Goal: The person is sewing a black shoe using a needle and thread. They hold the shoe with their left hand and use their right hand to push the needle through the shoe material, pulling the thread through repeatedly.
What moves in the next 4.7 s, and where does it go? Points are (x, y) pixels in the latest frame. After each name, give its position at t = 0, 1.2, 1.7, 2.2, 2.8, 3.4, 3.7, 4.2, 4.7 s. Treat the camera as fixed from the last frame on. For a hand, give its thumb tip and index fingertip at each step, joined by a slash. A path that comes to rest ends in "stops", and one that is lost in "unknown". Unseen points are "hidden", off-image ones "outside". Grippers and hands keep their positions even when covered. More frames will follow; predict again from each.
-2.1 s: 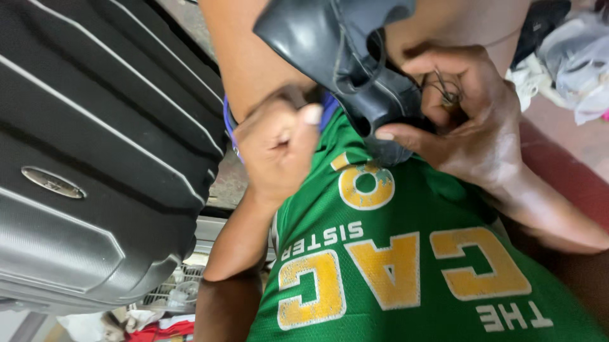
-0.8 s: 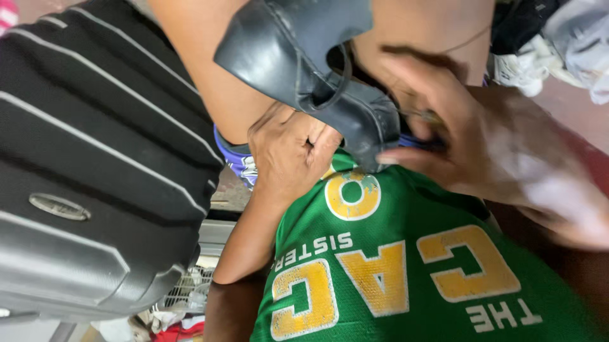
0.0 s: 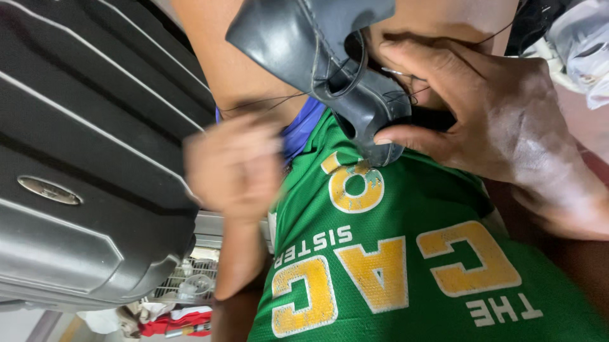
black heeled shoe: (333, 65) (334, 73) (332, 82) (331, 78) (334, 78) (337, 81) (338, 82) (336, 77) (333, 74)
sewing awl needle with brass handle: (409, 76) hidden hidden hidden (396, 116) (395, 109) (391, 112) (384, 108) (375, 102)
black thread: (281, 99) (263, 115) (242, 126) (253, 113) stops
left hand: (266, 125)/(269, 120) (352, 130)/(342, 133) (362, 137)/(324, 137) (325, 108)/(337, 123) (333, 109)/(338, 129) (354, 145)/(348, 116) (363, 138)/(352, 109) (347, 134)/(347, 116) (346, 138)/(334, 118)
right hand: (381, 141)/(403, 47) (397, 106)/(409, 123) (375, 86)/(397, 108) (454, 89)/(438, 62) (429, 123)/(398, 102) (431, 112)/(400, 90) (429, 109)/(405, 96) (403, 109)/(421, 98) (388, 102)/(412, 99)

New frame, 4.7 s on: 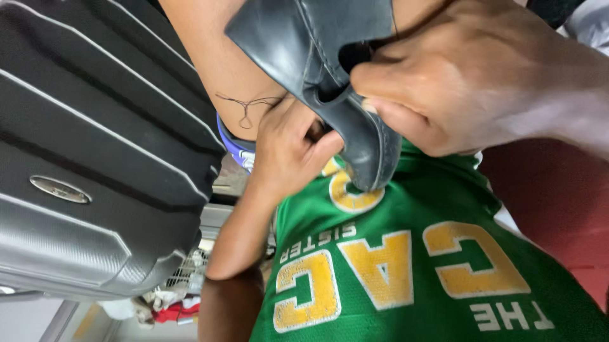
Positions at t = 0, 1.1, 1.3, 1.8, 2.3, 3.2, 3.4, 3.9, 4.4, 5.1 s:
black heeled shoe: (325, 72) (339, 73) (338, 76) (342, 73) (334, 85) (320, 73) (340, 68) (323, 78) (324, 85) (330, 72)
sewing awl needle with brass handle: (366, 101) (385, 104) (385, 108) (405, 101) (422, 95) (475, 90) (469, 137) (505, 116) (472, 85) (433, 133)
black thread: (247, 104) (305, 115) (288, 92) (315, 129) (383, 55) (412, 104) (395, 126) (434, 136) (398, 105) (401, 154)
left hand: (341, 137)/(328, 117) (281, 124)/(301, 131) (320, 117)/(327, 115) (337, 125)/(343, 117) (341, 129)/(344, 122) (401, 121)/(399, 98) (375, 128)/(376, 118) (367, 143)/(368, 81) (402, 166)/(373, 64) (397, 165)/(369, 73)
right hand: (379, 101)/(404, 96) (400, 112)/(412, 93) (396, 114)/(408, 95) (409, 106)/(413, 88) (416, 121)/(479, 79) (449, 120)/(493, 85) (423, 158)/(430, 123) (460, 152)/(463, 145) (428, 104)/(431, 85) (418, 154)/(418, 106)

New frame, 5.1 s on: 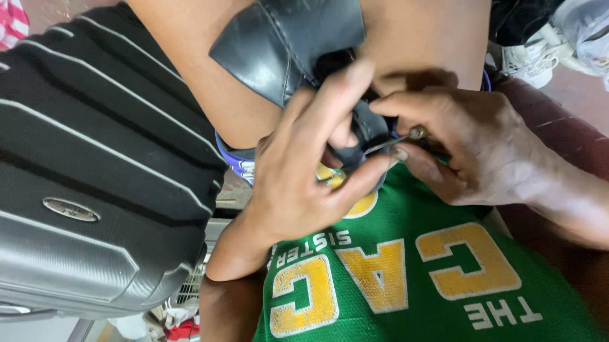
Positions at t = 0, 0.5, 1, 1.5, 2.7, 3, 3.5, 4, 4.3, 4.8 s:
sewing awl needle with brass handle: (415, 133) (410, 122) (405, 118) (402, 114) (400, 110) (401, 111) (405, 112) (398, 104) (431, 117) (360, 107)
black thread: (385, 154) (251, 120) (267, 144) (248, 134) (379, 101) (280, 121) (252, 119) (239, 111) (274, 119) (284, 127)
left hand: (382, 165)/(343, 80) (299, 156)/(277, 163) (192, 141)/(191, 157) (300, 149)/(291, 139) (229, 131)/(236, 131) (241, 126)/(238, 122) (176, 136)/(164, 169) (276, 132)/(280, 124) (322, 130)/(312, 134) (320, 124)/(300, 141)
right hand: (404, 154)/(397, 108) (361, 162)/(368, 95) (357, 162)/(361, 92) (353, 156)/(352, 89) (352, 156)/(352, 87) (352, 156)/(352, 88) (349, 149)/(351, 81) (353, 147)/(352, 76) (413, 160)/(404, 68) (344, 126)/(360, 110)

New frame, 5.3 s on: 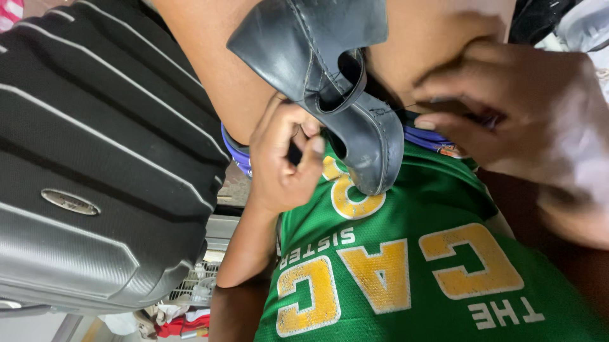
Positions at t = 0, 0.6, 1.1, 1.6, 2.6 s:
black heeled shoe: (328, 82) (328, 91) (320, 83) (318, 72) (326, 78)
sewing awl needle with brass handle: (433, 101) (402, 91) (389, 46) (382, 73) (373, 113)
black thread: (381, 108) (339, 98) (363, 77) hidden hidden
left hand: (313, 133)/(314, 128) (334, 129)/(309, 152) (353, 131)/(316, 105) (329, 118)/(306, 123) (310, 123)/(324, 94)
right hand: (435, 120)/(441, 96) (387, 115)/(404, 127) (391, 93)/(404, 115) (403, 125)/(396, 112) (417, 129)/(383, 107)

